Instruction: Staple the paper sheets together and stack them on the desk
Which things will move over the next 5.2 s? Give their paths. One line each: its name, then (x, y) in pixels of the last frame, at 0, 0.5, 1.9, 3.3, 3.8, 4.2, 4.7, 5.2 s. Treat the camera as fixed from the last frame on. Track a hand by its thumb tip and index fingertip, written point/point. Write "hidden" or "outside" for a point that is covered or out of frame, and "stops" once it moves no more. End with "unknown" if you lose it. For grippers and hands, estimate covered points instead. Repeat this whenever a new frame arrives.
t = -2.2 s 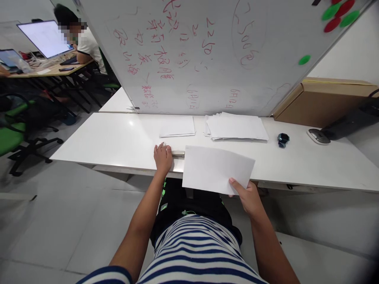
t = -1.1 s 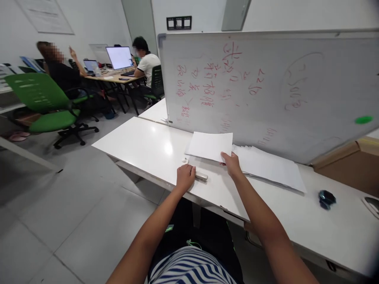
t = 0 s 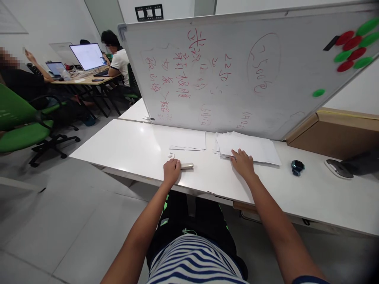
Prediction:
white paper sheet set: (250, 148) (250, 148) (247, 149) (209, 183) (216, 196) (223, 190) (232, 178) (222, 175)
left hand: (178, 161)/(180, 166) (178, 162)/(181, 166) (178, 162)/(180, 166) (194, 178)/(192, 183) (198, 184)/(200, 187) (199, 189)/(200, 186) (211, 176)/(205, 176) (211, 176)/(210, 172)
right hand: (231, 157)/(232, 151) (232, 158)/(230, 154) (236, 158)/(238, 161) (214, 197)/(211, 195) (208, 207)/(206, 195) (239, 202)/(251, 191) (240, 190)/(241, 181) (234, 182)/(232, 180)

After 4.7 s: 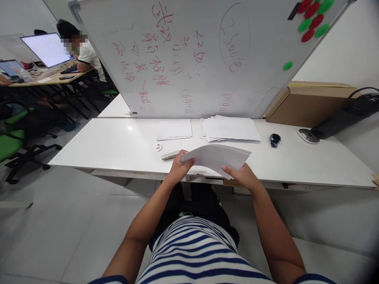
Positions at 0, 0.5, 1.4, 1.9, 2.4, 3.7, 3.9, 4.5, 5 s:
white paper sheet set: (216, 158) (207, 157) (209, 156) (213, 162) (204, 174) (200, 171) stops
left hand: (195, 159)/(190, 160) (196, 159)/(195, 155) (195, 160)/(197, 162) (183, 159)/(174, 147) (178, 160)/(178, 151) (182, 147)/(179, 142) stops
right hand: (223, 167)/(224, 159) (218, 161)/(217, 160) (216, 165)/(214, 166) (220, 172)/(220, 172) (214, 183)/(215, 185) (210, 180)/(211, 183) stops

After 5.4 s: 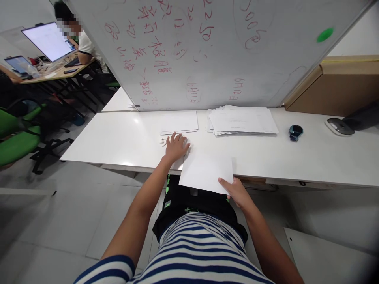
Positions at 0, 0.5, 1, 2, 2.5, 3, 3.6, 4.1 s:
white paper sheet set: (207, 169) (207, 169) (216, 168) (217, 169) (198, 123) (179, 124) stops
right hand: (218, 178)/(219, 182) (219, 179)/(219, 182) (226, 177)/(225, 179) (230, 177)/(229, 173) (205, 128)/(207, 125) (184, 119)/(195, 106) (218, 127)/(227, 116) (225, 127)/(226, 124)

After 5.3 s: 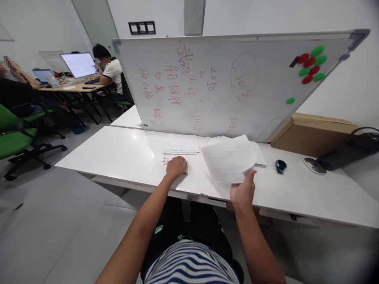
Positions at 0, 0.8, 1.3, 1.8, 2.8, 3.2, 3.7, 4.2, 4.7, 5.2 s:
printed white paper sheet set: (229, 164) (219, 211) (219, 208) (220, 193) (219, 193) (222, 189) (217, 176) (214, 174) (215, 177) (216, 200)
left hand: (187, 162)/(186, 162) (221, 199)/(229, 189) (202, 177)/(199, 186) (199, 180)/(200, 185) (199, 179)/(197, 179) (199, 181)/(204, 178) (205, 177)/(206, 171) (205, 181)/(207, 182) (203, 182)/(204, 179) (203, 191)/(208, 186)
right hand: (253, 175)/(243, 163) (224, 203)/(221, 211) (241, 208)/(233, 201) (239, 203)/(235, 196) (243, 202)/(241, 197) (231, 199)/(231, 192) (219, 183)/(219, 178) (222, 186)/(219, 179) (223, 186)/(222, 183) (240, 195)/(230, 190)

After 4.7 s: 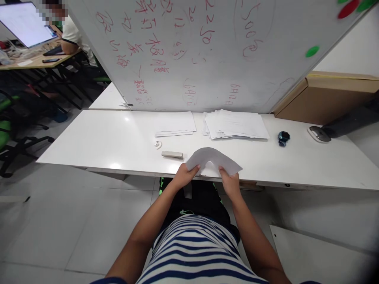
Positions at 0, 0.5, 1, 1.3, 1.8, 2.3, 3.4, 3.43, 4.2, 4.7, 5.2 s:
printed white paper sheet set: (212, 158) (214, 182) (222, 160) (193, 162) (214, 174) (208, 168) (214, 170) (211, 172) (211, 182) (203, 174) (203, 173)
left hand: (199, 165)/(200, 161) (200, 175)/(205, 170) (214, 178)/(213, 167) (186, 163)/(185, 160) (196, 178)/(194, 167) (196, 172)/(196, 166) (198, 165)/(199, 164) (197, 167)/(198, 165) (177, 151)/(178, 144) (189, 147)/(189, 144) (188, 147)/(189, 146)
right hand: (221, 166)/(220, 162) (240, 175)/(228, 169) (211, 198)/(201, 191) (219, 187)/(225, 174) (232, 173)/(231, 168) (226, 166)/(220, 163) (228, 185)/(246, 171) (231, 184)/(246, 172) (234, 183)/(230, 178) (225, 178)/(222, 173) (224, 177)/(221, 172)

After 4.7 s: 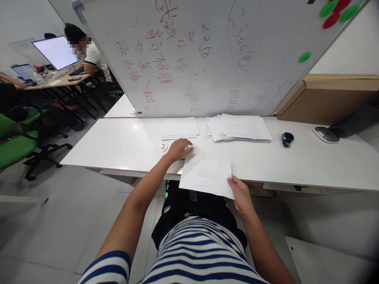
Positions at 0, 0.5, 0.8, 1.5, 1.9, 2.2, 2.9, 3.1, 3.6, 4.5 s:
printed white paper sheet set: (207, 174) (206, 173) (206, 171) (207, 172) (207, 171) (219, 174) (228, 177) (226, 177) (223, 171) (179, 128)
right hand: (227, 177)/(225, 173) (227, 176)/(224, 173) (227, 174)/(224, 171) (226, 174)/(225, 171) (228, 175)/(225, 171) (242, 177)/(240, 173) (256, 178)/(254, 173) (254, 178)/(251, 173) (247, 173)/(246, 169) (191, 122)/(193, 118)

